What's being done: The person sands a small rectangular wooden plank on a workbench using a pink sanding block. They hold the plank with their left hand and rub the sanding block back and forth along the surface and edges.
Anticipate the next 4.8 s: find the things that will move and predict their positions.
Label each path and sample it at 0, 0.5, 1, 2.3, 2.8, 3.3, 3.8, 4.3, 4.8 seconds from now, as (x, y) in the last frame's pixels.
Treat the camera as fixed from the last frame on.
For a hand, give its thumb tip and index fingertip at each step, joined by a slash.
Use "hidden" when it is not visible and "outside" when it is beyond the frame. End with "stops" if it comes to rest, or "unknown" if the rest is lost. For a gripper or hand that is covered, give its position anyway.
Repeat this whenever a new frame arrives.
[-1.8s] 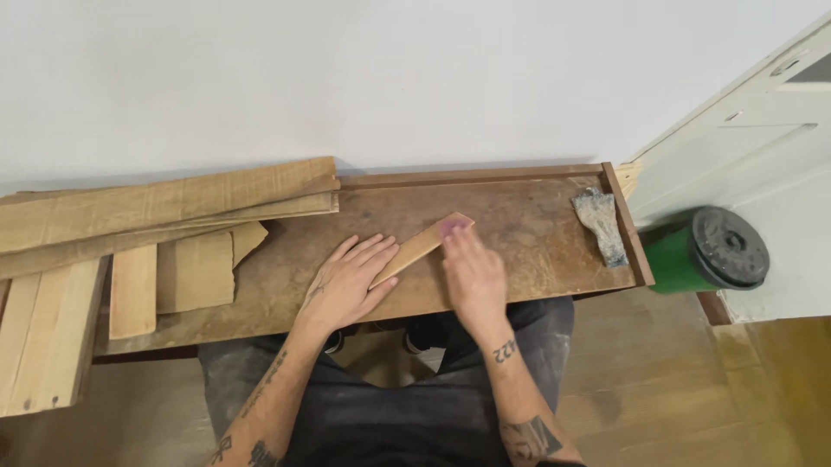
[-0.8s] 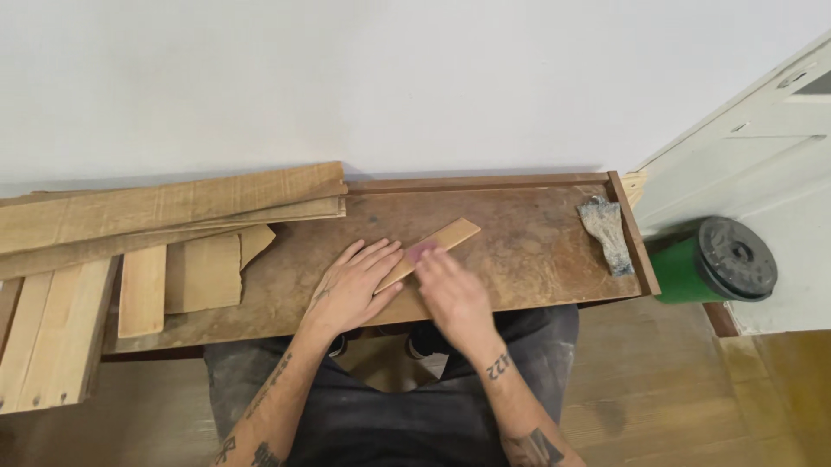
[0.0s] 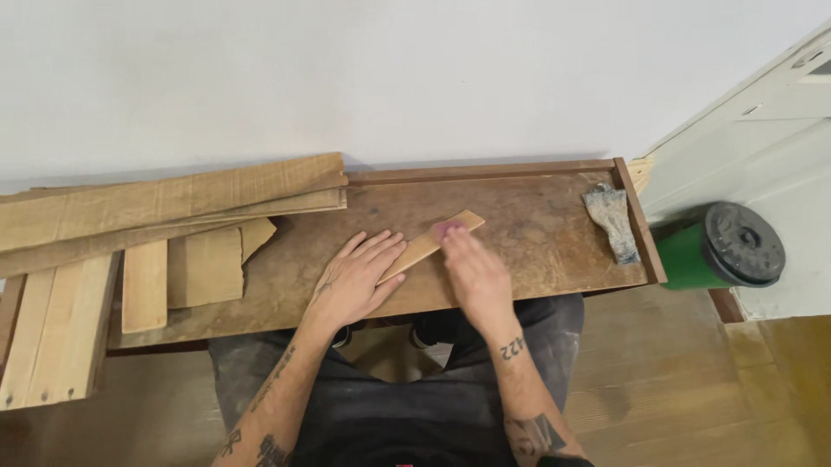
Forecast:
small rectangular wooden plank: (419, 249) (417, 252) (422, 248) (428, 244) (428, 244) (430, 247) (428, 247) (430, 248) (466, 228)
pink sanding block: (447, 231) (443, 237) (453, 230) (484, 217) (477, 218) (484, 215) (478, 216) stops
left hand: (401, 279)/(405, 248) (404, 280)/(409, 248) (402, 281)/(406, 250) (401, 282)/(407, 249) (400, 279)/(413, 248) (401, 281)/(415, 252) (399, 280)/(414, 253) (400, 283)/(413, 255) (459, 274)/(466, 233)
right hand: (447, 260)/(442, 240) (442, 268)/(437, 246) (451, 263)/(444, 243) (470, 249)/(464, 229) (476, 245)/(470, 223) (482, 241)/(479, 221) (482, 243)/(476, 222) (485, 242)/(480, 222) (490, 237)/(480, 217)

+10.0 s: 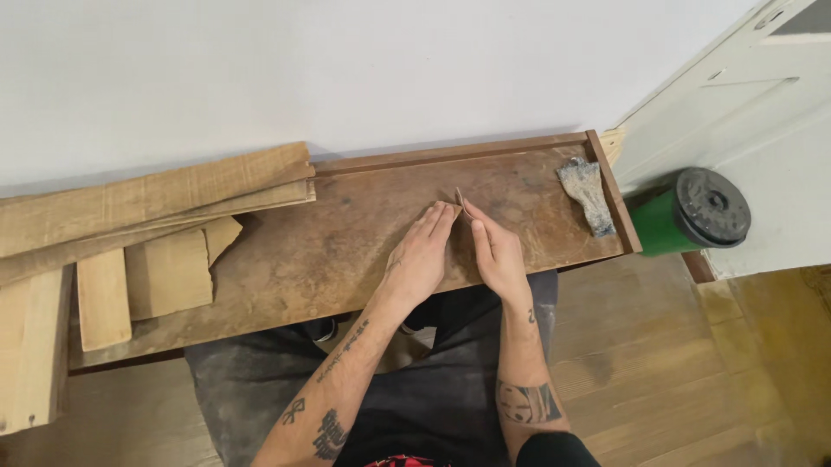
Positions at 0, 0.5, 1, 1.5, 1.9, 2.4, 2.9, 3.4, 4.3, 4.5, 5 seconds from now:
small rectangular wooden plank: (457, 210) (456, 212) (454, 210) (460, 214) (461, 213) (454, 209) (462, 216) (411, 239) (393, 248) (399, 243) (410, 230)
pink sanding block: (460, 198) (450, 191) (457, 197) (459, 197) (460, 196) (454, 189) (459, 196) (494, 199) (395, 224) (447, 194) (383, 241)
left hand: (438, 243)/(451, 207) (439, 241)/(453, 207) (441, 240)/(452, 206) (445, 240)/(455, 210) (447, 241)/(456, 211) (448, 243)/(457, 211) (448, 242)/(458, 208) (420, 221)/(439, 189) (381, 284)/(368, 245) stops
right hand: (473, 218)/(459, 194) (474, 210)/(458, 188) (470, 222)/(458, 198) (478, 218)/(463, 195) (475, 220)/(462, 195) (466, 214)/(458, 187) (474, 219)/(465, 194) (507, 219)/(496, 193) (394, 255)/(390, 230) (431, 229)/(427, 205) (393, 261)/(384, 239)

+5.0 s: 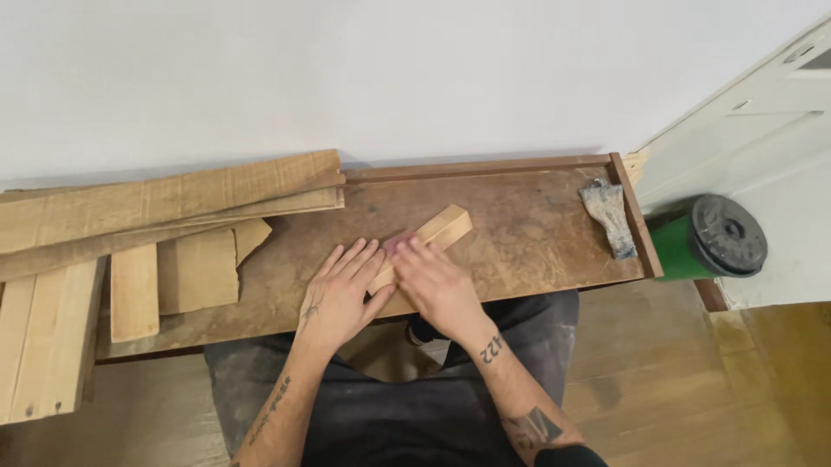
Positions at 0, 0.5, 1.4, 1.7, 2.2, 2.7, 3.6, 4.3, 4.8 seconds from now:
small rectangular wooden plank: (426, 236) (411, 253) (422, 240) (405, 255) (405, 254) (405, 255) (418, 247) (414, 251) (427, 237)
pink sanding block: (399, 245) (444, 211) (397, 251) (413, 237) (423, 227) (426, 225) (461, 207) (457, 212) (397, 249)
right hand: (407, 266)/(400, 243) (433, 250)/(427, 228) (405, 278)/(395, 257) (417, 266)/(411, 242) (423, 263)/(414, 243) (420, 256)/(415, 236) (442, 246)/(436, 226) (440, 248)/(436, 228) (406, 275)/(400, 252)

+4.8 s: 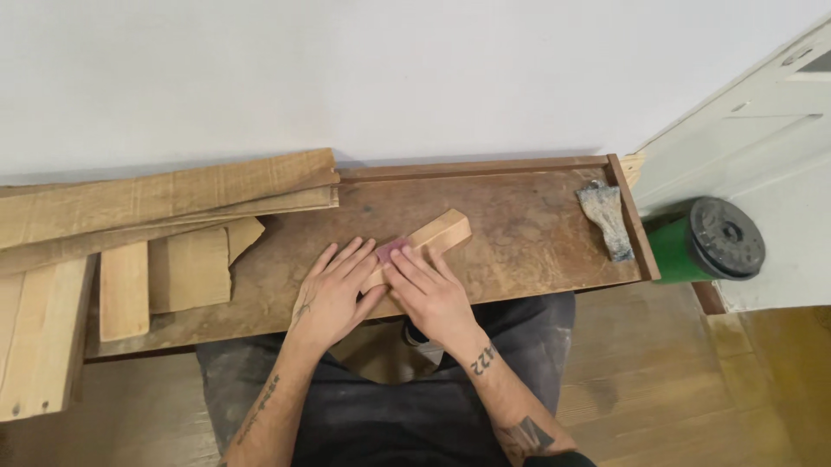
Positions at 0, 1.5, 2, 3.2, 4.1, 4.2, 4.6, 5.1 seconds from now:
small rectangular wooden plank: (422, 240) (406, 257) (405, 257) (414, 253) (405, 257) (406, 259) (421, 239) (411, 254)
pink sanding block: (392, 252) (428, 230) (428, 230) (459, 223) (434, 220) (433, 230) (401, 245) (449, 219)
right hand: (401, 278)/(394, 255) (429, 261)/(420, 241) (430, 259)/(424, 235) (444, 259)/(440, 235) (419, 254)/(420, 230) (412, 256)/(411, 232) (409, 268)/(404, 244) (428, 259)/(423, 235)

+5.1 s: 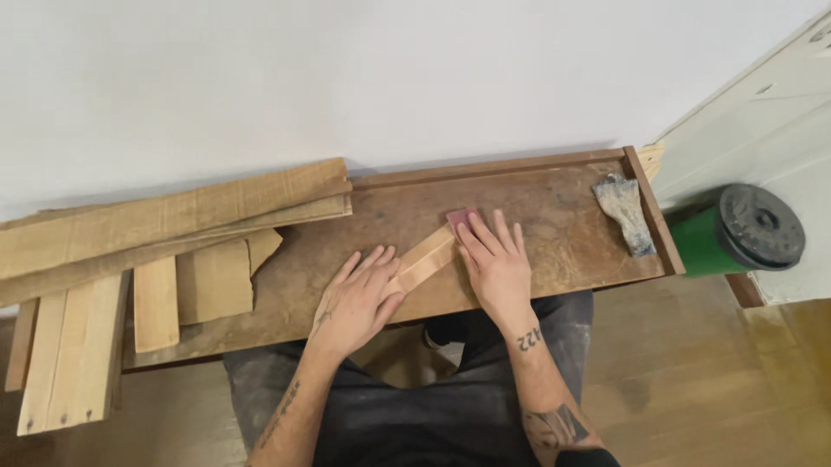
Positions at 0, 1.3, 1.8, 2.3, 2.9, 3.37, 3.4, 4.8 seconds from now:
small rectangular wooden plank: (426, 257) (424, 259) (413, 266) (410, 269) (430, 249) (419, 261) (424, 258) (426, 259)
pink sanding block: (462, 221) (457, 223) (427, 242) (417, 247) (408, 252) (445, 227) (465, 220) (467, 220)
right hand: (443, 261)/(436, 237) (449, 262)/(441, 237) (428, 275)/(420, 251) (428, 274)/(416, 249) (423, 275)/(413, 251) (443, 266)/(435, 241) (453, 260)/(445, 235) (455, 256)/(450, 233)

